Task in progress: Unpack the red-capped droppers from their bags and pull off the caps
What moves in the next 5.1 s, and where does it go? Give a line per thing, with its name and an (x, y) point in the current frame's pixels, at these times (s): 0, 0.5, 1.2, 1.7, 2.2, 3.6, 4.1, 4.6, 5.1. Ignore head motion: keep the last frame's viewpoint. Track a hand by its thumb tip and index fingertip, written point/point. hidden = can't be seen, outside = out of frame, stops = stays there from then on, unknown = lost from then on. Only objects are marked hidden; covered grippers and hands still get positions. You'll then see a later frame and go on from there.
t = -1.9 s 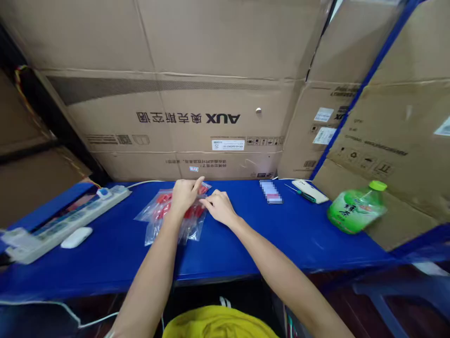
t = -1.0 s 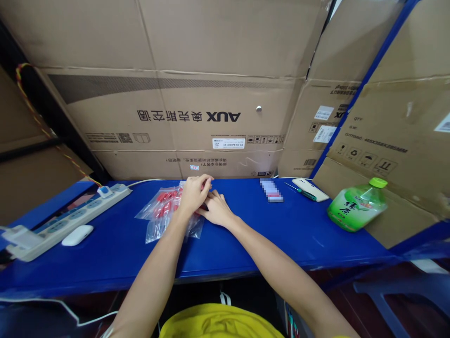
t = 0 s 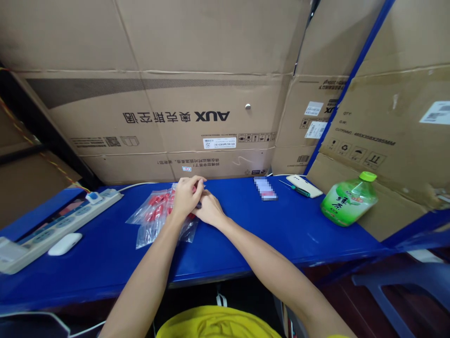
clear zip bag: (191, 214) (202, 204) (199, 197) (210, 195) (210, 192) (211, 197) (209, 178) (204, 175) (202, 177)
bunch of red-capped droppers: hidden (202, 197) (199, 195) (209, 195) (208, 197) (210, 198) (210, 182) stops
left hand: (203, 181)/(207, 182) (191, 175)/(195, 177) (206, 181)/(201, 191) (216, 185)/(210, 191) (211, 182)/(208, 191) (210, 184)/(210, 187) (208, 178)/(209, 182) (209, 182)/(204, 176) (211, 182)/(205, 178)
right hand: (189, 208)/(190, 198) (210, 190)/(213, 190) (207, 197)/(204, 195) (215, 182)/(214, 186) (208, 189)/(211, 192) (219, 196)/(207, 186) (216, 186)/(217, 174) (214, 188)/(215, 179) (211, 192)/(213, 179)

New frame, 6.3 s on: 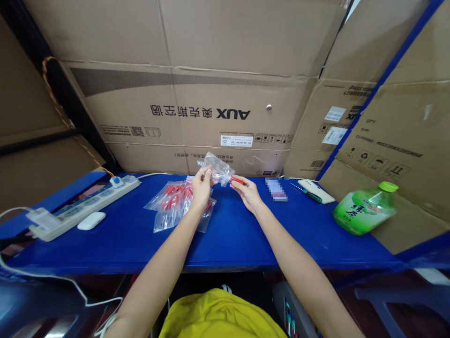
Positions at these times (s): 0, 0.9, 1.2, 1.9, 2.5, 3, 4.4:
clear zip bag: (218, 170) (211, 174) (218, 173) (222, 172) (223, 190) (223, 199) (225, 196)
bunch of red-capped droppers: (235, 179) (230, 193) stops
left hand: (212, 169)/(213, 168) (207, 169)/(207, 170) (215, 170)/(214, 171) (217, 174)/(207, 167) (223, 172)/(223, 179) (226, 178)/(225, 183) (226, 178)/(226, 180)
right hand: (232, 182)/(234, 176) (229, 195)/(229, 192) (231, 184)/(230, 185) (239, 177)/(239, 176) (233, 180)/(231, 176) (230, 184)/(230, 184) (231, 183)/(235, 187)

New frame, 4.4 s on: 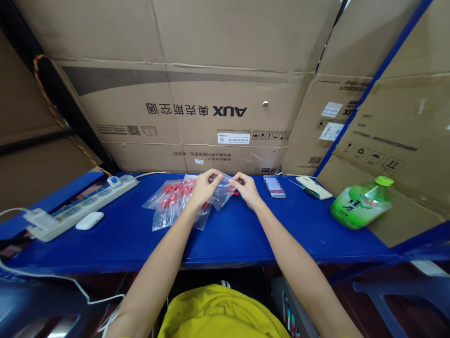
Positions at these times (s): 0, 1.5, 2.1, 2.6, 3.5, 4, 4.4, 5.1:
clear zip bag: (221, 193) (216, 211) (181, 236) (181, 230) (169, 223) stops
clear zip bag: (188, 189) (200, 183) (199, 189) (205, 169) (217, 189) (216, 194) (218, 194) (223, 189)
bunch of red-capped droppers: hidden (201, 179) (202, 183) (209, 161) (222, 187) (222, 190) (223, 191) (228, 186)
left hand: (223, 176)/(223, 177) (202, 194)/(200, 185) (198, 177)/(197, 176) (203, 154)/(197, 148) (219, 169)/(213, 178) (223, 177)/(221, 184) stops
right hand: (228, 180)/(232, 185) (219, 189)/(223, 190) (191, 217)/(190, 216) (184, 211)/(185, 211) (223, 179)/(224, 182) (223, 180)/(225, 183) (224, 183)/(226, 184) (233, 183)/(232, 180)

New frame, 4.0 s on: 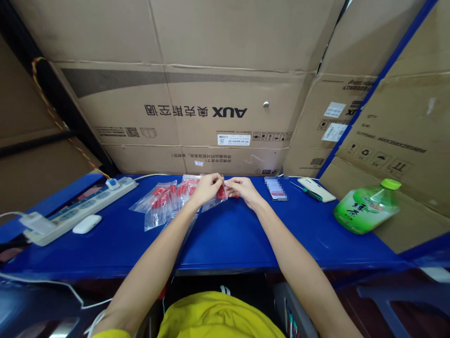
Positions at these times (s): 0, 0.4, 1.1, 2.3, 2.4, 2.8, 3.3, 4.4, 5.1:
clear zip bag: (215, 197) (217, 197) (222, 192) (220, 173) (219, 173) (223, 172) (221, 174) (220, 177) (220, 179)
bunch of red-capped droppers: (221, 192) (223, 194) (229, 188) (224, 179) (225, 178) (229, 178) (233, 177) (234, 181) (242, 179)
left hand: (223, 179)/(221, 187) (226, 181)/(224, 188) (223, 180)/(222, 186) (214, 168)/(211, 168) (215, 168)/(211, 168) (219, 171)/(215, 168) (220, 171)/(215, 168) (219, 174)/(213, 170) (214, 175)/(209, 174)
right hand: (223, 182)/(225, 186) (224, 186)/(227, 187) (234, 186)/(232, 183) (225, 183)/(229, 170) (226, 183)/(230, 173) (229, 183)/(232, 177) (231, 181)/(232, 170) (229, 187)/(229, 176) (239, 183)/(238, 177)

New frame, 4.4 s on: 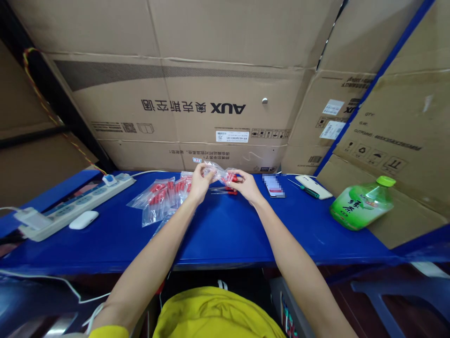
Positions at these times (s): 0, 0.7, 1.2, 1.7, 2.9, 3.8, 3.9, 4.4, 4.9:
clear zip bag: (218, 174) (218, 176) (205, 169) (208, 171) (220, 176) (224, 185) (224, 186) (218, 186) (219, 190)
bunch of red-capped droppers: (231, 177) (240, 175) (236, 181) (235, 183) stops
left hand: (217, 170)/(211, 167) (212, 172)/(207, 171) (194, 164)/(187, 165) (200, 166)/(196, 164) (210, 165)/(209, 170) (207, 167)/(207, 166) (211, 166)/(211, 162) (220, 169)/(220, 173) (226, 175)/(224, 179)
right hand: (226, 183)/(227, 172) (236, 179)/(236, 174) (234, 183)/(232, 179) (237, 181)/(235, 178) (234, 173)/(235, 175) (237, 171)/(239, 175) (233, 173)/(235, 177) (222, 180)/(224, 182) (225, 178)/(227, 181)

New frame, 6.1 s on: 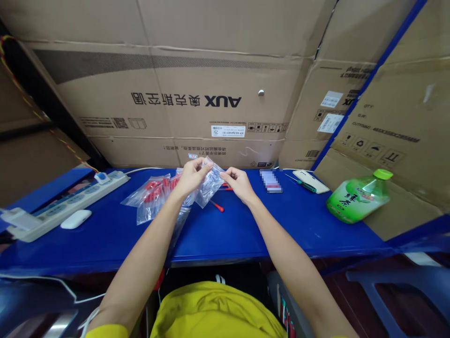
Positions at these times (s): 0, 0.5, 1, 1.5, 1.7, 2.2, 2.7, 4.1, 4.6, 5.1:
clear zip bag: (209, 184) (212, 185) (170, 228) (164, 231) (159, 236) (152, 231) stops
clear zip bag of red-capped droppers: (140, 193) (140, 193) (140, 193) (150, 189) (150, 188) (168, 155) (218, 176) (220, 183) stops
left hand: (215, 164)/(211, 171) (209, 160)/(205, 171) (163, 199)/(161, 208) (150, 182)/(139, 176) (158, 186)/(146, 179) (177, 159)/(160, 141) (219, 181)/(221, 153) (221, 173)/(220, 180) (219, 175)/(219, 179) (219, 171)/(218, 175)
right hand: (220, 173)/(225, 181) (221, 172)/(229, 182) (215, 177)/(213, 186) (196, 200)/(192, 199) (167, 251)/(158, 235) (175, 216)/(173, 209) (224, 171)/(222, 171) (219, 178)/(222, 180) (230, 176)/(231, 178) (225, 181)/(215, 171)

